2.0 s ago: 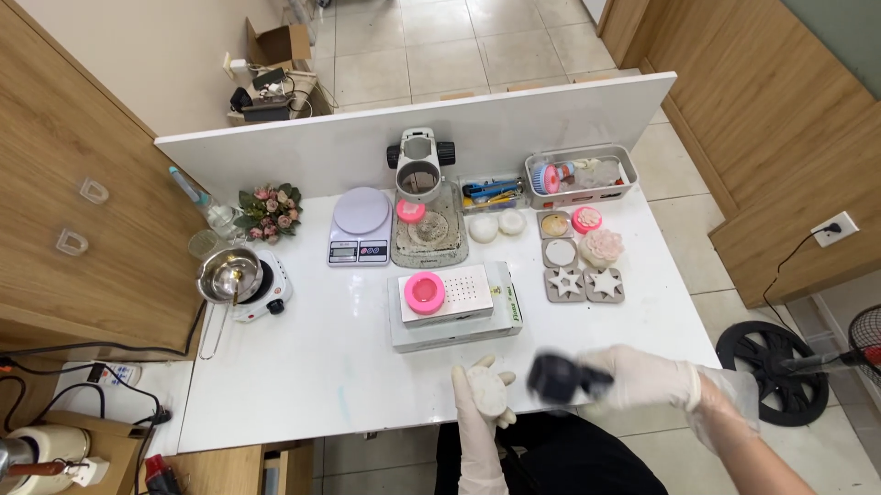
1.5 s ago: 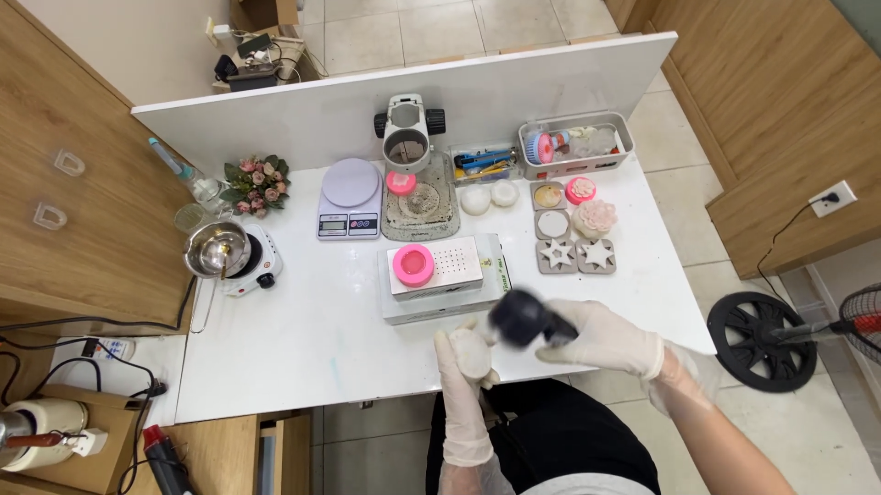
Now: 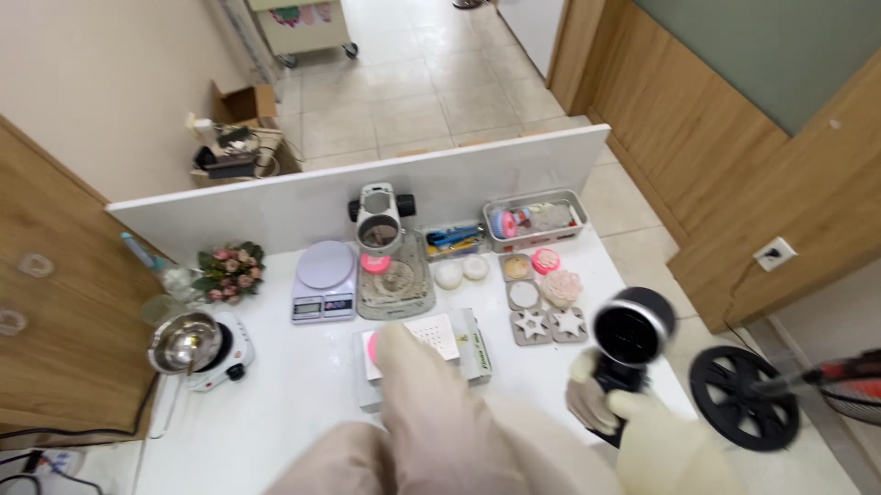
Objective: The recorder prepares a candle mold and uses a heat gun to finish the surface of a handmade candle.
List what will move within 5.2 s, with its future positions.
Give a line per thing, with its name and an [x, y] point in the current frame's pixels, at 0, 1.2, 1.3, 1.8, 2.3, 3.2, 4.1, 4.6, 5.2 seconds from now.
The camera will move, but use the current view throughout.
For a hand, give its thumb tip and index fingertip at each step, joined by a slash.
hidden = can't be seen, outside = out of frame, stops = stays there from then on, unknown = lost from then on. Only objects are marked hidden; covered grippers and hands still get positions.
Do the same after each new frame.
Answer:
round white candle: hidden [414, 365] [411, 365] [407, 365] [395, 356] [400, 353] [408, 351] [414, 348] [393, 337]
black handheld heat gun: [629, 344] [506, 345] [498, 323] [481, 304] [443, 320] [451, 316] [469, 300] [463, 315] [452, 311]
right hand: [614, 397]/[583, 376] [508, 382]/[503, 353] [494, 363]/[491, 334] [482, 350]/[482, 322] [450, 360]/[451, 332] [457, 357]/[465, 326] [476, 343]/[484, 315] [466, 353]/[470, 326] [458, 349]/[460, 325]

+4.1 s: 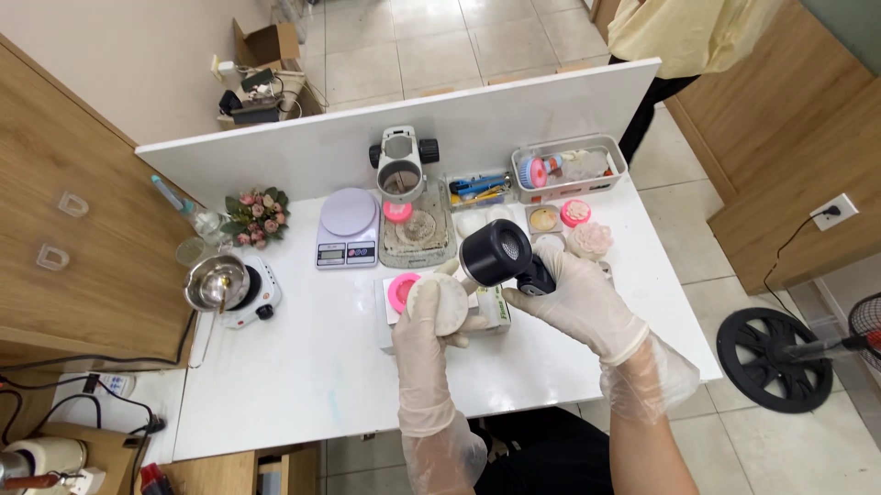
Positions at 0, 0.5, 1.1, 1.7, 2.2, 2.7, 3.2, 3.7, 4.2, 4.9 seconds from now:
round white candle: [439, 304] [444, 302] [423, 290] [419, 306] [417, 314] [424, 305] [402, 310] [410, 318] [412, 313] [426, 319]
black handheld heat gun: [502, 256] [495, 271] [484, 267] [481, 282] [481, 285] [476, 294] [484, 278] [471, 289] [474, 288] [481, 288]
left hand: [424, 281]/[449, 264] [403, 285]/[454, 271] [385, 284]/[418, 258] [366, 297]/[411, 257] [362, 303]/[430, 268] [391, 292]/[415, 266] [361, 306]/[397, 271] [366, 303]/[412, 277] [371, 298]/[400, 270] [381, 295]/[435, 267]
right hand: [508, 299]/[517, 271] [497, 309]/[502, 282] [488, 304]/[492, 281] [483, 320]/[484, 293] [484, 327]/[485, 294] [485, 334]/[489, 306] [487, 319]/[492, 297] [473, 325]/[474, 301] [477, 327]/[477, 297] [483, 329]/[482, 298]

